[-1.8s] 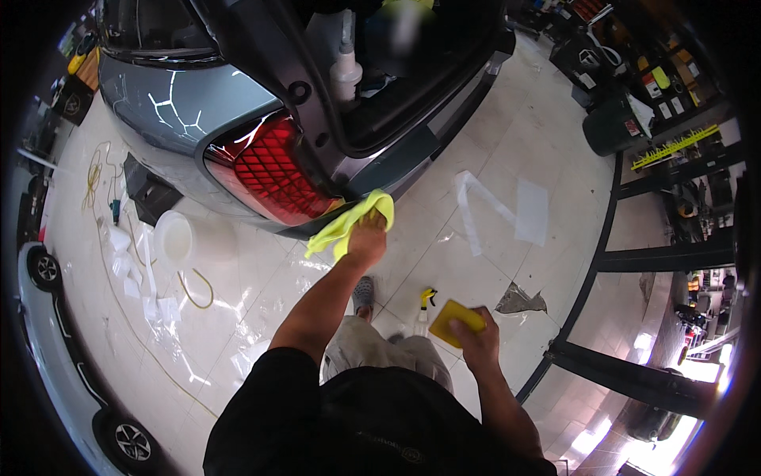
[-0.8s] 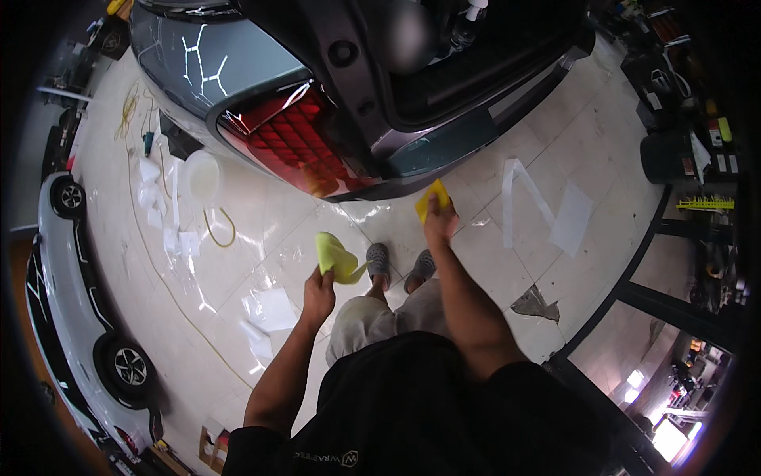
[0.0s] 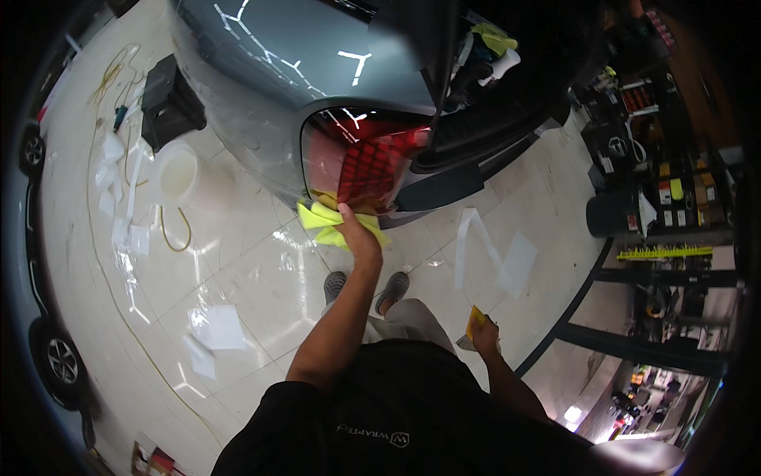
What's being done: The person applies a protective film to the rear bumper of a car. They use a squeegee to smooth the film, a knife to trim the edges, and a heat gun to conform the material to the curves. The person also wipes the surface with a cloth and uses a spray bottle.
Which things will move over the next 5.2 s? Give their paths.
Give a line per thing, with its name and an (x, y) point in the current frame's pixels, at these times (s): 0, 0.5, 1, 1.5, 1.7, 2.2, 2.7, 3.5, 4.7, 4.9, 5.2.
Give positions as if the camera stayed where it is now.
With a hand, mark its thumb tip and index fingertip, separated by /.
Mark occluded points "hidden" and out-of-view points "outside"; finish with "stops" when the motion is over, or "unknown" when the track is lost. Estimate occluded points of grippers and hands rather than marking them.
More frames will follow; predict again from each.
yellow microfiber cloth: (333, 224) (374, 223) (305, 163) (280, 176) (310, 221) (322, 281) (440, 239) (515, 228) (584, 196) (584, 188) (574, 149)
yellow squeegee: (476, 321) (494, 252) (510, 244) (466, 243) (447, 235) (435, 244) (475, 256) (520, 210) (582, 192) (585, 183) (582, 150)
left hand: (341, 206)/(339, 197) (401, 198)/(366, 198) (383, 144)/(345, 121) (337, 175)/(321, 155) (308, 225)/(314, 223) (262, 232)/(269, 213) (459, 252)/(455, 229) (524, 206)/(511, 194) (596, 179)/(580, 174) (591, 174)/(574, 168) (507, 78)/(498, 59)
right hand: (472, 318)/(477, 320) (492, 250)/(495, 247) (507, 240)/(508, 240) (465, 247)/(469, 243) (447, 242)/(450, 239) (432, 237)/(429, 232) (477, 248)/(463, 228) (530, 201)/(518, 189) (583, 191)/(576, 178) (588, 181)/(578, 170) (586, 148)/(577, 137)

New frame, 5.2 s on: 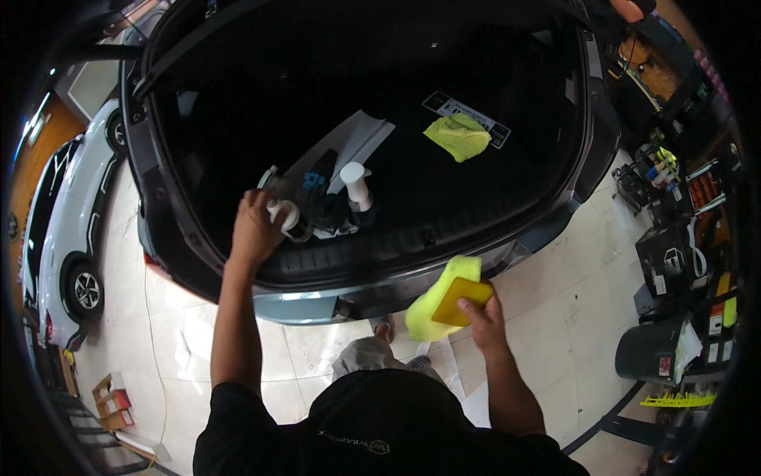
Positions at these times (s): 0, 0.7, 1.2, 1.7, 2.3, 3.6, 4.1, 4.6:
yellow microfiber cloth: (440, 300) (448, 202) (408, 214) (403, 214) (389, 223) (504, 351) (511, 436) (474, 440)
yellow squeegee: (461, 302) (470, 202) (409, 196) (408, 197) (397, 203) (528, 331) (526, 430) (485, 439)
spray bottle with grey trigger: (285, 215) (282, 146) (277, 203) (302, 205) (330, 213) (248, 271) (422, 381) (444, 411)
clear spray bottle with white top: (357, 189) (357, 189) (357, 189) (357, 189) (359, 183) (507, 302) (540, 410) (494, 417)
blue and black cordless heat gun: (319, 190) (319, 190) (319, 190) (319, 190) (340, 205) (314, 269) (465, 388) (468, 407)
left hand: (286, 213)/(276, 193) (263, 119)/(257, 105) (262, 160)/(261, 152) (302, 170)/(300, 162) (354, 178)/(356, 181) (298, 236)/(311, 226) (468, 382)/(468, 366) (472, 406)/(473, 399)
right hand: (462, 301)/(468, 280) (472, 199)/(474, 180) (384, 173)/(381, 181) (387, 172)/(381, 174) (375, 176)/(374, 173) (535, 295)/(509, 274) (548, 410)/(541, 398) (500, 426)/(490, 420)

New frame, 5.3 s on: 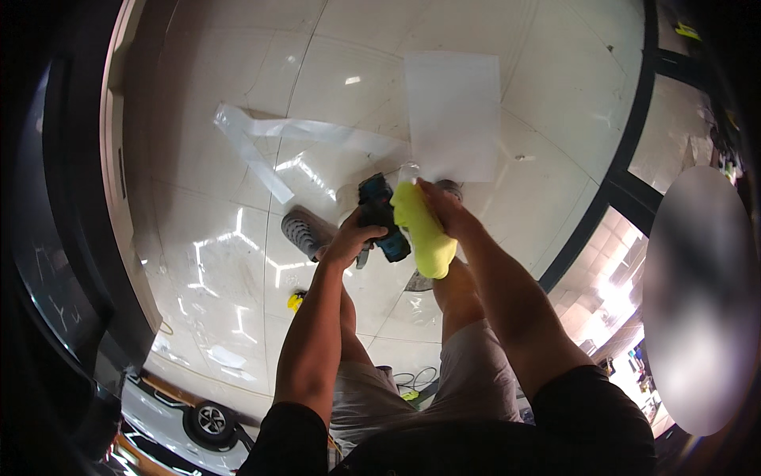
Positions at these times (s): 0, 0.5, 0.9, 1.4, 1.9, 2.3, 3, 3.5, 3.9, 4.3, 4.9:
yellow microfiber cloth: (422, 230) (443, 218) (507, 256) (521, 291) (329, 394) (484, 380) outside (120, 461) hidden outside hidden
yellow squeegee: hidden hidden hidden hidden (295, 377) hidden hidden (126, 467) hidden hidden hidden
spray bottle with grey trigger: (363, 251) (357, 238) (349, 231) (349, 231) (349, 231) (349, 231) (349, 231) hidden hidden hidden hidden
clear spray bottle with white top: (409, 175) (399, 173) (406, 218) (406, 218) (406, 218) (406, 218) (406, 218) hidden hidden hidden hidden
blue and black cordless heat gun: (383, 217) (372, 205) (371, 226) stops
left hand: (382, 230)/(380, 212) (377, 213)/(372, 200) (330, 282)/(308, 263) unknown
right hand: (421, 181)/(407, 198) (428, 161)/(418, 172) (489, 207)/(485, 212) (510, 269)/(525, 243) (249, 378)/(270, 340) (493, 364)/(504, 347) (223, 448)/(267, 419) unknown

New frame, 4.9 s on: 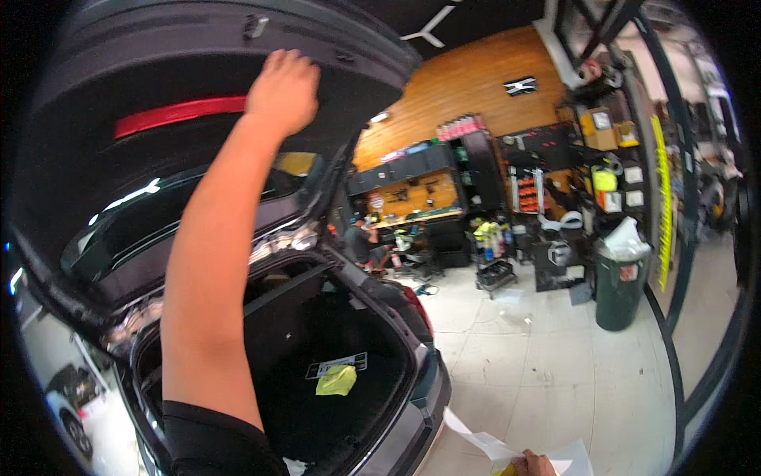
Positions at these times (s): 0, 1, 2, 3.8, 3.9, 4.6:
yellow microfiber cloth: (504, 469) outside hidden (565, 349) (561, 350) (567, 360)
yellow squeegee: hidden outside hidden hidden hidden (565, 358)
translucent film sheets: (505, 450) (515, 470) hidden (544, 349) (542, 349) (539, 375)
left hand: (304, 96)/(309, 68) (417, 458)/(416, 451) unknown
right hand: (517, 462)/(518, 459) outside unknown

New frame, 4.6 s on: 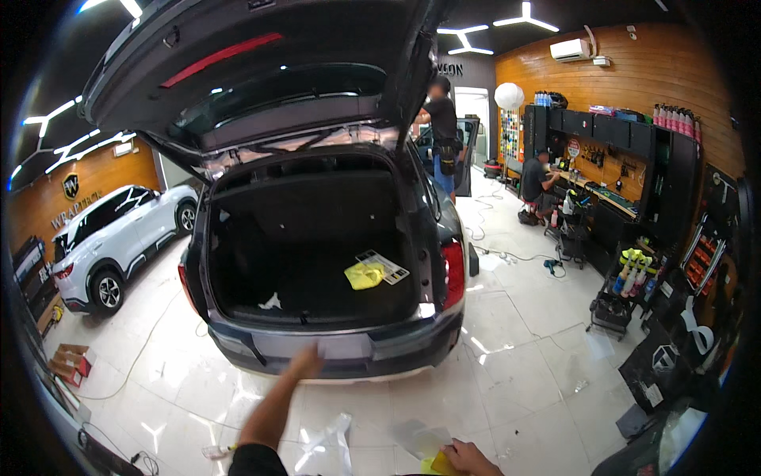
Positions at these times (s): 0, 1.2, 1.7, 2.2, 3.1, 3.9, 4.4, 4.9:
yellow microfiber cloth: (440, 465) outside outside outside outside outside outside outside
yellow squeegee: (444, 462) outside outside outside outside outside outside outside
translucent film sheets: (422, 438) (452, 458) (451, 456) (457, 460) (460, 452) (426, 466) outside outside
grey car tailgate: (274, 74) (274, 74) (306, 169) (321, 211) (319, 256) (307, 276) stops
left hand: (323, 357)/(317, 344) (236, 219)/(250, 210) (247, 239)/(262, 226) (263, 278)/(276, 266) (315, 337)/(327, 327) outside outside outside
right hand: (448, 449)/(448, 444) (479, 468)/(485, 462) (481, 464)/(486, 460) (483, 468)/(485, 467) (486, 467)/(493, 467) (454, 467)/(459, 465) outside outside

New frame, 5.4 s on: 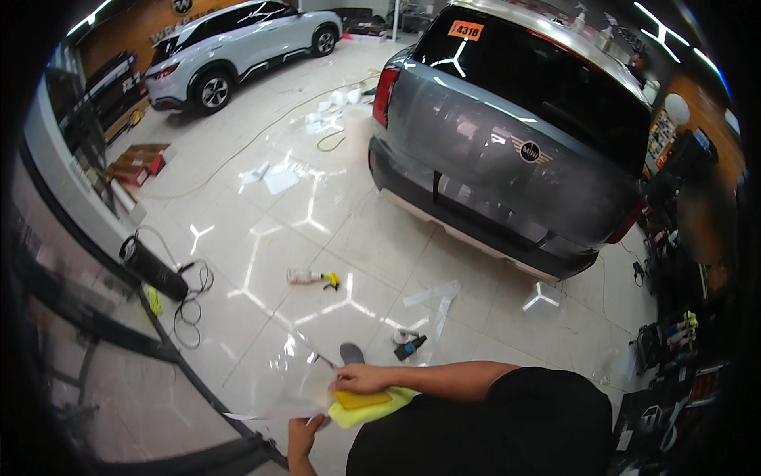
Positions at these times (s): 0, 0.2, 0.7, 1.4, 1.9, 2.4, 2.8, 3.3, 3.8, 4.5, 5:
yellow microfiber cloth: (366, 409) (330, 359) (273, 260) (264, 203) (240, 160) (265, 146) (329, 137) (375, 150) (383, 145) (391, 110) (356, 115)
yellow squeegee: (360, 397) (322, 343) (274, 247) (276, 194) (251, 155) (276, 145) (343, 140) (383, 157) (379, 149) (384, 110) (375, 143)
translucent film sheets: (291, 390) (256, 342) (232, 234) (265, 165) (268, 132) (288, 128) (319, 66) outside outside hidden hidden
left hand: (323, 419)/(318, 409) (281, 381)/(277, 365) (244, 271)/(246, 262) (256, 217)/(247, 195) (242, 168)/(244, 155) (252, 149)/(252, 148) (300, 72)/(299, 72) outside outside (408, 46)/(419, 44) (347, 113)/(348, 118)
right hand: (332, 385)/(334, 385) (290, 336)/(297, 346) (254, 227)/(258, 238) (279, 173)/(275, 178) (261, 138)/(257, 144) (288, 132)/(281, 134) (355, 132)/(346, 131) (399, 152)/(397, 151) (394, 155)/(400, 150) (412, 110)/(410, 107) (389, 142)/(381, 140)

